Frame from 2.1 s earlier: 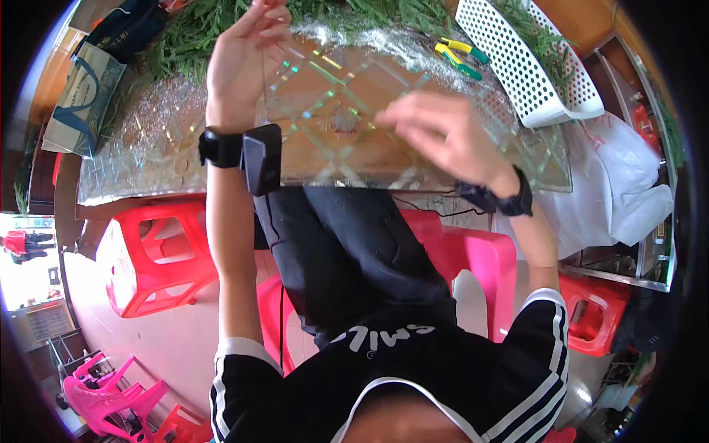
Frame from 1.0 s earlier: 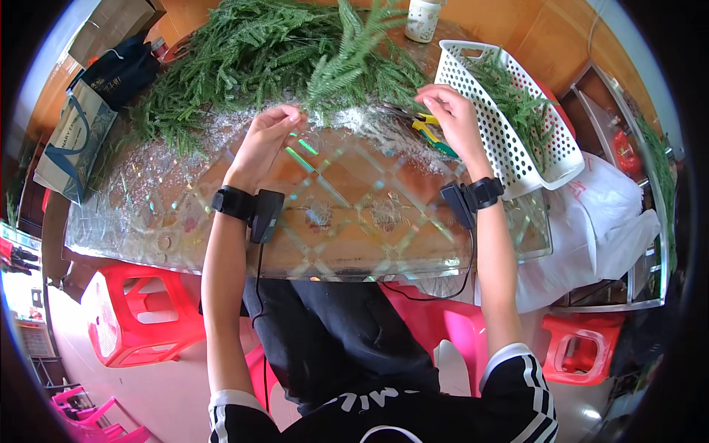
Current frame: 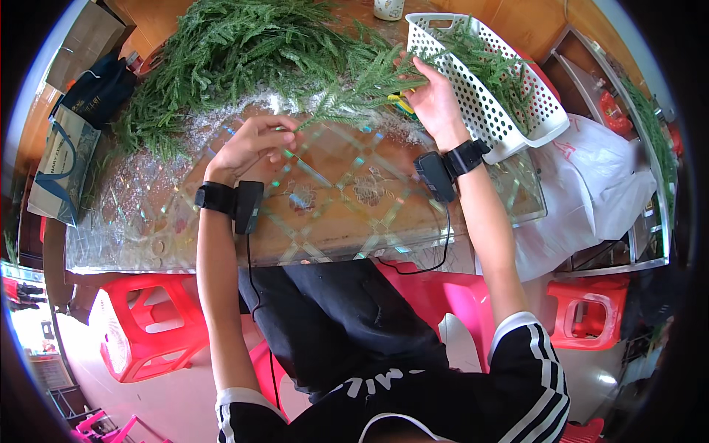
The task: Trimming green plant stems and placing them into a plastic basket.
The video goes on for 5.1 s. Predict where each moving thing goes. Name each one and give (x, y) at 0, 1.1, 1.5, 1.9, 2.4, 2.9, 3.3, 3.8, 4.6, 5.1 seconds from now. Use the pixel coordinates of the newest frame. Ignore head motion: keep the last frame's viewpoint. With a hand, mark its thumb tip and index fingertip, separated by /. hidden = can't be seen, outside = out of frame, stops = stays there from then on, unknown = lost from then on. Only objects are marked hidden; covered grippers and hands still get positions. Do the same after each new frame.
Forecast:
green fern-like plant sprig: (368, 86) (341, 68) (343, 68) (334, 76) (333, 74) (325, 80) (332, 82) (330, 77) (325, 76) (323, 77)
left hand: (290, 139)/(295, 134) (216, 91)/(234, 91) (248, 85)/(267, 89) (243, 91)/(266, 97) (219, 93)/(263, 83) (226, 93)/(260, 78) (227, 96)/(261, 81) (227, 94)/(257, 82) (242, 94)/(265, 91) (241, 95)/(259, 94)
right hand: (416, 60)/(406, 57) (423, 65)/(420, 60) (420, 64)/(415, 58) (406, 73)/(402, 66) (408, 77)/(403, 70) (402, 80)/(395, 72) (406, 77)/(397, 71) (405, 78)/(404, 77) (401, 79)/(407, 82) (399, 79)/(403, 82)

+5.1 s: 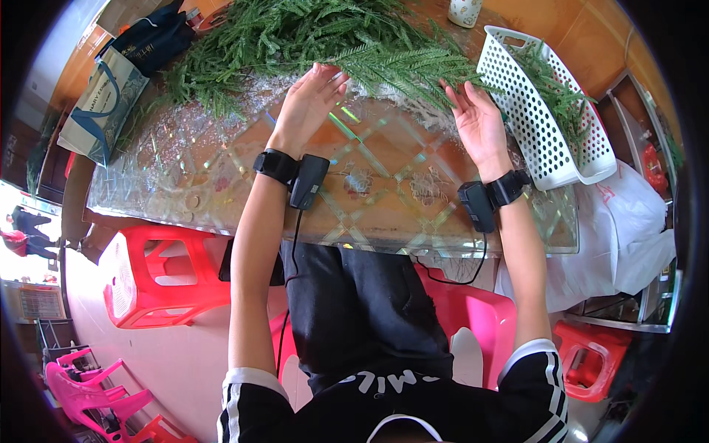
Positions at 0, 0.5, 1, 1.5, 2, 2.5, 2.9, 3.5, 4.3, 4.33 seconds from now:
right hand: (471, 87)/(474, 91) (468, 89)/(466, 93) (463, 90)/(462, 93) (459, 93)/(464, 93) (455, 95)/(453, 87) (456, 95)/(455, 89) (456, 95)/(457, 90) (455, 96)/(457, 92) (452, 97)/(465, 99) (451, 98)/(464, 99)

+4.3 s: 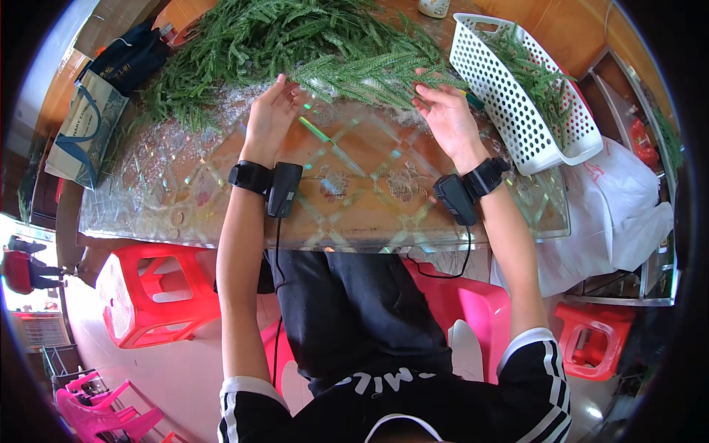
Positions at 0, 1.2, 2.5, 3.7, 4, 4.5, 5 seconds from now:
right hand: (423, 90)/(437, 89) (423, 91)/(421, 75) (424, 92)/(422, 80) (428, 90)/(424, 91) (428, 92)/(421, 86) (428, 92)/(422, 89) (433, 90)/(428, 88)

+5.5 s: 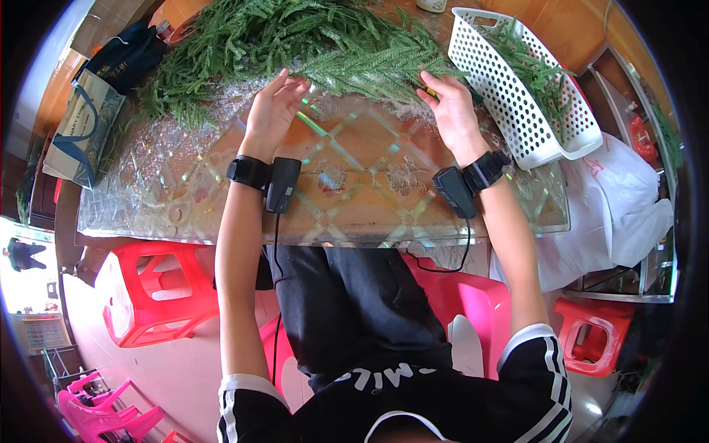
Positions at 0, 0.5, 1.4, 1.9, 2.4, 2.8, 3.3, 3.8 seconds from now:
green fern-like plant sprig: (368, 70) (377, 64) (368, 75) (386, 128) (384, 151) (384, 154) (401, 111) (404, 105)
left hand: (282, 72)/(294, 79) (287, 72)/(300, 78) (273, 66)/(295, 72) (312, 75)/(325, 91) (353, 109)/(354, 125) (361, 117)/(362, 129) (394, 80)/(391, 85) (383, 80)/(385, 67)
right hand: (429, 74)/(428, 74) (436, 68)/(432, 65) (448, 69)/(435, 63) (425, 82)/(415, 82) (381, 110)/(386, 106) (372, 114)/(375, 112) (414, 69)/(414, 66) (418, 66)/(419, 63)

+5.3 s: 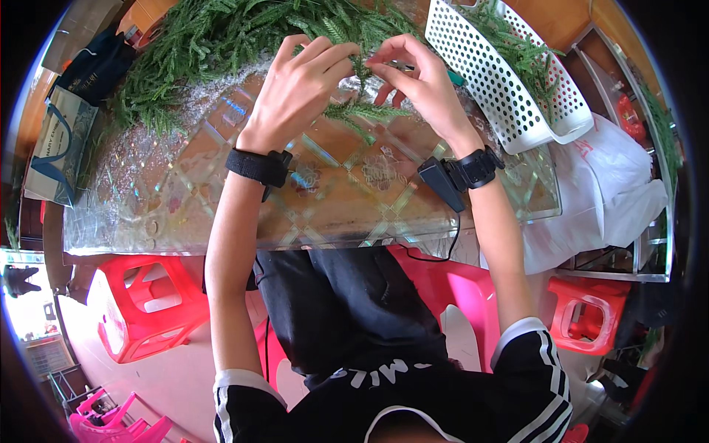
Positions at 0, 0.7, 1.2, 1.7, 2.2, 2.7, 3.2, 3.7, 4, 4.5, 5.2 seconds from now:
green fern-like plant sprig: (360, 102) (361, 99) (363, 96) (362, 96) (359, 97) (367, 102) (376, 110) (371, 112) (361, 108) (366, 111) (355, 90)
left hand: (334, 79)/(343, 68) (341, 80)/(349, 69) (345, 76)/(347, 68) (345, 69)/(347, 59) (353, 34)/(354, 26) (354, 55)/(357, 48) (343, 75)/(357, 62) (356, 95)/(389, 72) (344, 88)/(375, 64) (351, 96)/(382, 72) (353, 74)/(347, 74)
right hand: (378, 69)/(382, 68) (363, 84)/(373, 56) (373, 74)/(368, 53) (378, 66)/(371, 48) (380, 71)/(370, 59) (385, 79)/(377, 73) (394, 74)/(376, 68) (387, 85)/(374, 82) (382, 89)/(367, 82) (380, 91)/(369, 85) (374, 78)/(369, 68)

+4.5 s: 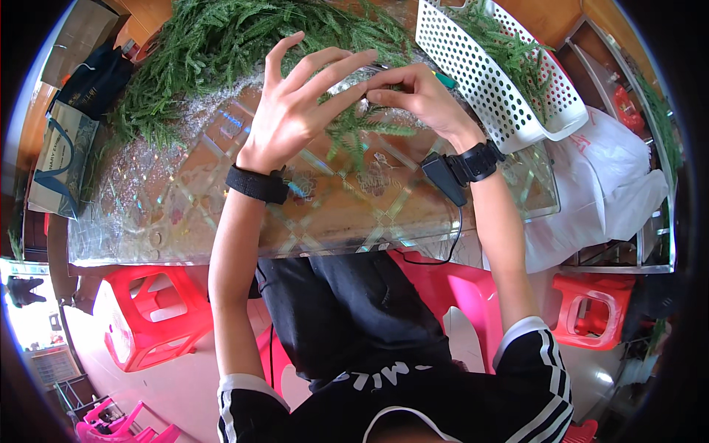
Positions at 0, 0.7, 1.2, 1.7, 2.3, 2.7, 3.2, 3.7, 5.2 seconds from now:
green fern-like plant sprig: (357, 120) (345, 100) (343, 100) (359, 88) (357, 80) (356, 85) (352, 79) (349, 76) (308, 78)
left hand: (342, 106)/(369, 81) (342, 84)/(337, 85) (334, 71)/(343, 80) (311, 69)/(312, 58) (305, 60)/(304, 43) (336, 78)/(336, 64) (337, 73)/(332, 68) (335, 69)/(329, 67) (284, 62)/(290, 54)
right hand: (370, 99)/(359, 94) (362, 87)/(357, 78) (356, 89)/(355, 80) (376, 72)/(377, 68) (376, 71)/(379, 64) (371, 76)/(372, 72) (373, 68)/(363, 52) (364, 61)/(360, 48) (322, 62)/(320, 54)

